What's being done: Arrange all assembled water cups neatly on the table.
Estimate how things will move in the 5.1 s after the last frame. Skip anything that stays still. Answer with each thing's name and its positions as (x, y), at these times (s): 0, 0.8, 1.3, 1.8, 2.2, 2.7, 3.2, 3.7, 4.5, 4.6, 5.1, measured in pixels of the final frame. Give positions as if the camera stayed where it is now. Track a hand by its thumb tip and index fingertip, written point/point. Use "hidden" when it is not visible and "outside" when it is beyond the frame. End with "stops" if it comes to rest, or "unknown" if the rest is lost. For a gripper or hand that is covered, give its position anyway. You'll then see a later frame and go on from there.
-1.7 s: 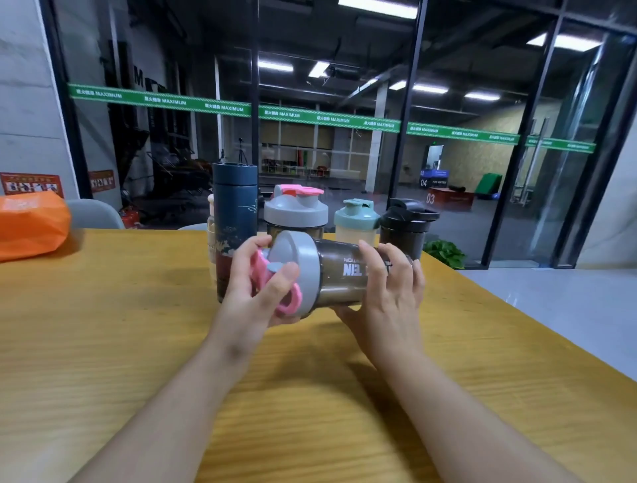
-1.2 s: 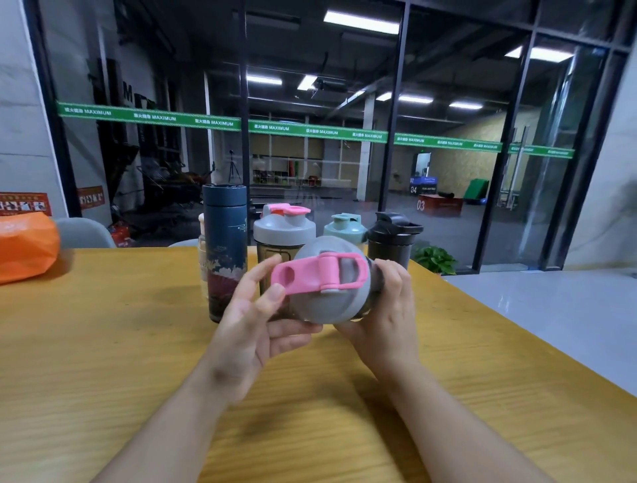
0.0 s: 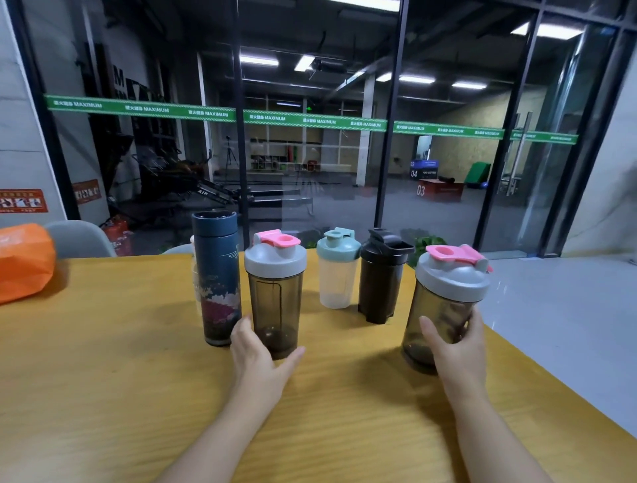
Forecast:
brown shaker cup with gray and pink lid: (444, 307) (430, 302) stops
brown shaker cup with gray and pink lid: (276, 295) (286, 288) (321, 293) (378, 313) (449, 316) (493, 324) (498, 334) (488, 340) (484, 343) stops
black sport bottle: (381, 278) (381, 278) (381, 278) (381, 278) (381, 278) (387, 282) (370, 290) (316, 311) stops
left hand: (301, 349)/(249, 312) (311, 329)/(265, 302) (354, 340)/(311, 298) (388, 365)/(365, 304) (367, 292)/(361, 250) (393, 254)/(393, 238) (386, 247)/(375, 242) (362, 259)/(348, 252) (310, 229)/(305, 217) (286, 239)/(275, 222) (251, 265)/(218, 223)
right hand: (420, 321)/(446, 303) (418, 312)/(448, 288) (396, 305)/(420, 267) (375, 330)/(391, 288) (427, 345)/(459, 296) (458, 342)/(498, 311) (461, 351)/(503, 317) (452, 346)/(498, 317) (457, 343)/(497, 314) (457, 345)/(496, 316) (460, 358)/(505, 318)

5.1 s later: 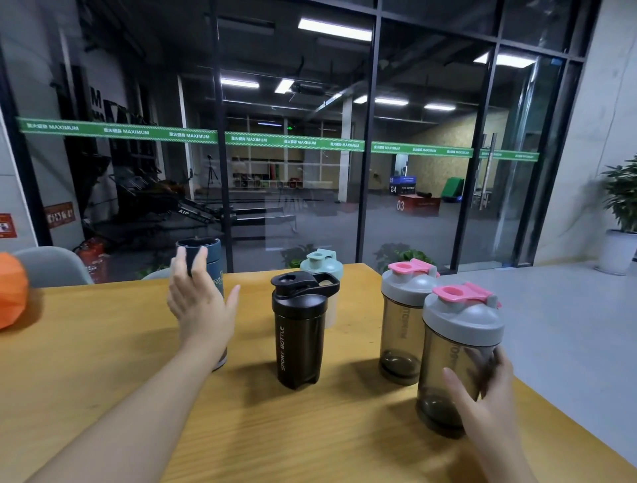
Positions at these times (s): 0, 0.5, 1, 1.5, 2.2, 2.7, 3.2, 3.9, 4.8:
black sport bottle: (301, 331) (301, 331) (301, 331) (301, 331) (301, 331) (301, 329) (300, 326) (303, 326) (320, 300)
dark blue patterned thermos: (207, 274) (212, 302) (238, 240) (290, 201) (358, 217) (371, 275) (369, 284) (372, 286) (374, 286)
left hand: (236, 290)/(203, 251) (229, 279)/(180, 239) (260, 231)/(210, 168) (304, 209)/(265, 143) (322, 261)/(303, 251) (320, 269)/(307, 288) (319, 270)/(304, 287) (318, 259)/(313, 282) (317, 233)/(288, 244)
right hand: (437, 373)/(476, 333) (472, 360)/(507, 332) (443, 280)/(445, 269) (270, 176)/(306, 139) (341, 183)/(369, 158) (359, 239)/(380, 231) (360, 252)/(378, 248) (370, 251)/(380, 250) (367, 251)/(373, 229)

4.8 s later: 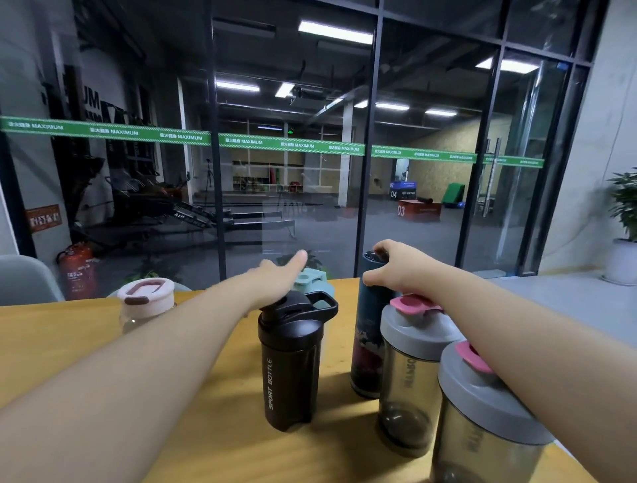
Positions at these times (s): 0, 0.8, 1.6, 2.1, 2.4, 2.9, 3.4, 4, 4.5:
clear shaker cup with teal lid: (315, 292) (314, 292) (301, 210) (318, 255) (331, 354) (329, 447) outside outside outside
small glass bottle with pale pink lid: (146, 314) (146, 314) (146, 314) (146, 314) (146, 314) (146, 314) (146, 314) (146, 314) (151, 339)
left hand: (301, 251)/(267, 263) (308, 277)/(295, 274) (288, 168)/(285, 173) (297, 178)/(293, 195) (329, 274)/(328, 277) (334, 381)/(324, 368) (341, 422)/(330, 400) (253, 332)/(251, 312) (184, 326)/(148, 283)
right hand: (363, 275)/(371, 245) (361, 276)/(372, 246) (358, 261)/(374, 245) (358, 253)/(374, 249) (360, 256)/(374, 254) (356, 254)/(377, 260) (351, 256)/(372, 237) stops

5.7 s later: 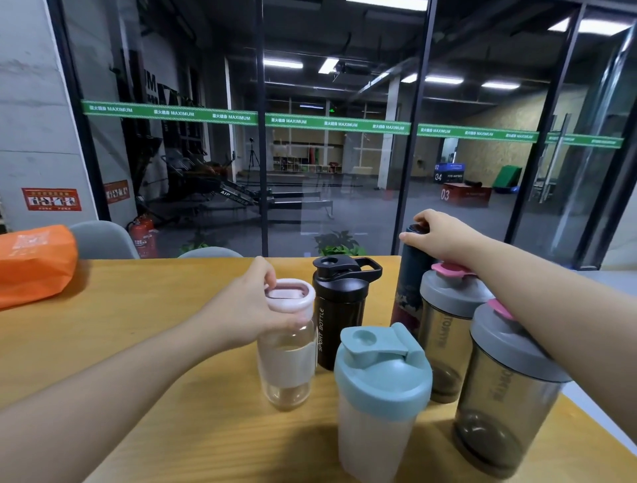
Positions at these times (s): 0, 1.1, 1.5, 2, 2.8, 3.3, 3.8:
black sport bottle: (340, 310) (340, 310) (340, 310) (343, 281) (353, 280) stops
dark blue patterned thermos: (411, 286) (412, 286) (412, 284) (411, 286) (426, 286) stops
clear shaker cup with teal lid: (379, 403) (379, 403) (379, 403) (379, 403) (391, 409) stops
small glass bottle with pale pink lid: (288, 344) (343, 347) (359, 305) stops
left hand: (307, 315)/(271, 287) (365, 310)/(339, 294) (346, 281)/(341, 273) (338, 251)/(332, 245) (403, 355)/(407, 329) (411, 360)/(413, 340) (408, 351)/(404, 324)
right hand: (400, 232)/(415, 214) (401, 228)/(418, 211) (403, 228)/(419, 211) (401, 228)/(416, 212) (406, 191)/(402, 195) (413, 186)/(411, 190) (454, 323)/(449, 284)

